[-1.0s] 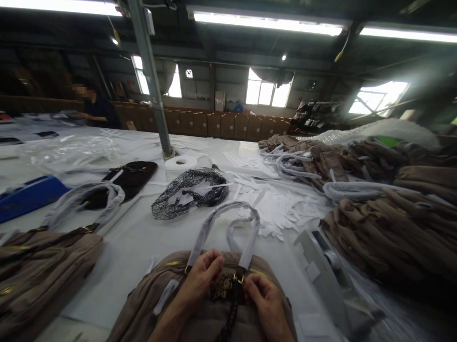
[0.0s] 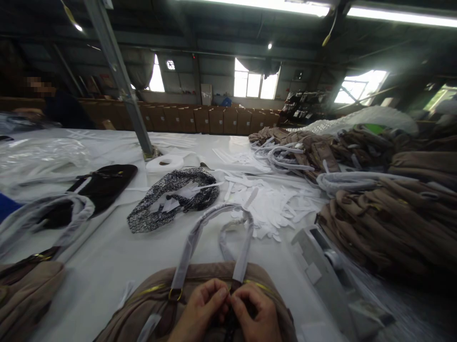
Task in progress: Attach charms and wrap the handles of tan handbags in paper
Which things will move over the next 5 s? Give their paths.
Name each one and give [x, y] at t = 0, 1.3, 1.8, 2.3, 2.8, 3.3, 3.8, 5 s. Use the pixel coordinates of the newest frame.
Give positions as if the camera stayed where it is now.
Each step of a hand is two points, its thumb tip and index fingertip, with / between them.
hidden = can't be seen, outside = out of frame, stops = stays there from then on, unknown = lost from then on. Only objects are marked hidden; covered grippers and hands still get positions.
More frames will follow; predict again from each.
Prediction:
tan handbag: [199, 309] [198, 311] [198, 311] [198, 310] [198, 310] [199, 314] [196, 331] outside
gold flower charm with braided strap: [229, 315] [230, 320] [231, 321] [232, 320] [231, 319] [221, 283] [219, 285] [227, 306]
left hand: [228, 288]/[227, 299] [231, 286]/[230, 297] [233, 287]/[232, 298] [233, 286]/[232, 298] [234, 290]/[233, 299] [230, 301]/[234, 314] [231, 304]/[235, 316] [228, 281]/[230, 278]
right hand: [233, 298]/[231, 309] [235, 295]/[233, 306] [235, 294]/[233, 306] [237, 294]/[235, 306] [238, 294]/[235, 305] [240, 305]/[235, 316] [240, 305]/[236, 320] [256, 286]/[243, 292]

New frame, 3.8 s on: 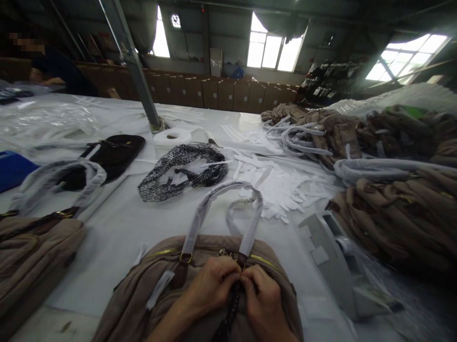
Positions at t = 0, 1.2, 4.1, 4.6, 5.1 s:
tan handbag: [206, 293] [202, 302] [147, 273] [147, 273] [210, 319]
gold flower charm with braided strap: [226, 256] [234, 275] hidden hidden [232, 266]
left hand: [237, 273]/[241, 283] [236, 254]/[237, 251] [48, 217]/[44, 207] [32, 227]/[38, 227] [164, 232]/[169, 236]
right hand: [246, 275]/[242, 287] [264, 261]/[250, 264] unknown

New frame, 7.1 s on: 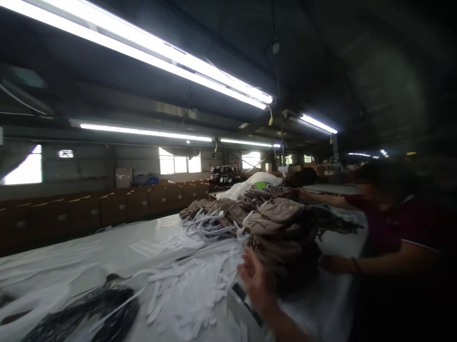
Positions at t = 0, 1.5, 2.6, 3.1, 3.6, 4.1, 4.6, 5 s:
tan handbag: [275, 215] [254, 209] hidden hidden hidden outside outside outside
right hand: [240, 267]/[244, 251] [258, 195]/[258, 197] unknown

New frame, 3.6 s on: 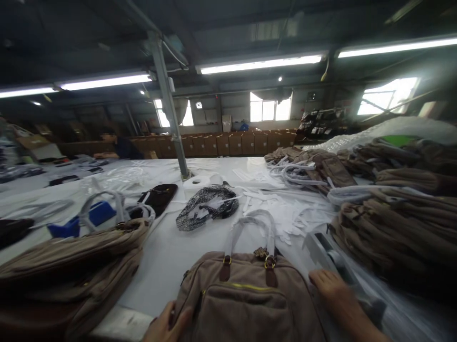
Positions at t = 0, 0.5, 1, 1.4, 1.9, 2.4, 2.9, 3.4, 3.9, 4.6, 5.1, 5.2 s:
tan handbag: hidden [235, 295] [236, 285] [229, 279] [219, 273] [216, 271] [217, 272] [218, 272] [220, 272] [211, 265] stops
white paper strip: hidden [263, 265] [223, 257] [208, 251] [195, 249] [191, 250] [187, 261] [185, 262] [186, 263] [188, 263] [193, 265] [194, 265]
right hand: [319, 280]/[310, 282] [266, 263]/[262, 254] [228, 256]/[225, 255] [208, 248]/[208, 250] [192, 247]/[200, 248] [188, 248]/[194, 247] [189, 262]/[185, 259] [183, 259]/[186, 253] [187, 263]/[185, 261] [187, 266]/[187, 273] unknown

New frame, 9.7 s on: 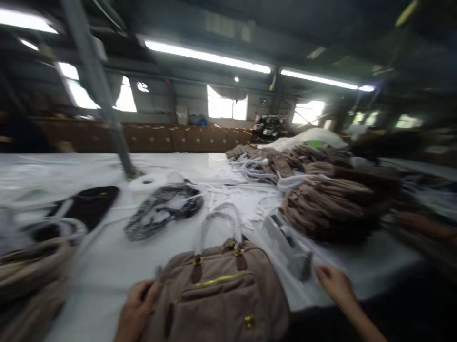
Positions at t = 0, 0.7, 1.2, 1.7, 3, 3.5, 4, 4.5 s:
white paper strip: [159, 274] [161, 276] [164, 275] [164, 274] [157, 279] [164, 280] [165, 276] [170, 270]
left hand: [161, 286]/[160, 288] [157, 286]/[160, 289] [155, 285]/[159, 289] [156, 287]/[160, 288] [155, 286]/[159, 290] [157, 288]/[161, 291] [158, 292]/[163, 284] [160, 297]/[171, 282]

